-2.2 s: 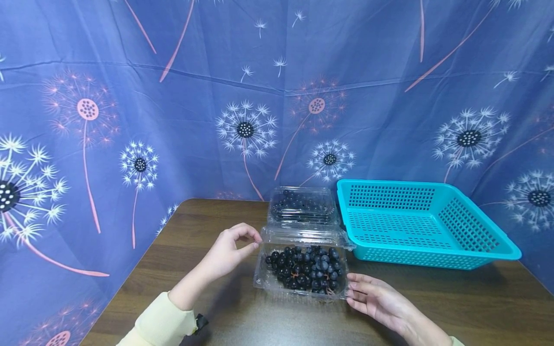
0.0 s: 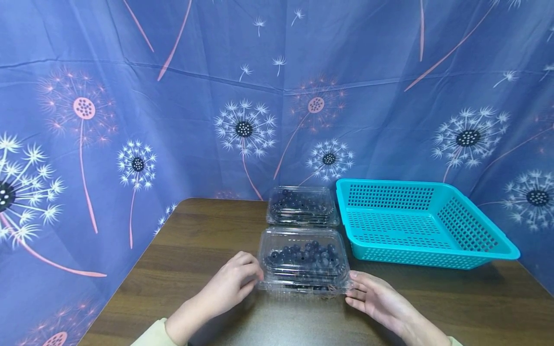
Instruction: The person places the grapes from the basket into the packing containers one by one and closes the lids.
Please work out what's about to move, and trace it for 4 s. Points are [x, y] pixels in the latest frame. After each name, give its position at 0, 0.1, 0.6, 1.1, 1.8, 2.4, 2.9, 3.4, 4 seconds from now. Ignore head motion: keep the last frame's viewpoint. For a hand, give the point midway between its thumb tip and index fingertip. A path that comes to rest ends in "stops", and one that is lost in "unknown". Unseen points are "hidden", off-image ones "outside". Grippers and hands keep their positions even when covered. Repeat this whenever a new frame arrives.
left hand: [263, 284] [263, 285] [264, 286] [261, 279] [262, 267] [266, 277] [266, 282] stops
right hand: [358, 279] [356, 279] [354, 282] [354, 282] [354, 285] [354, 287] stops

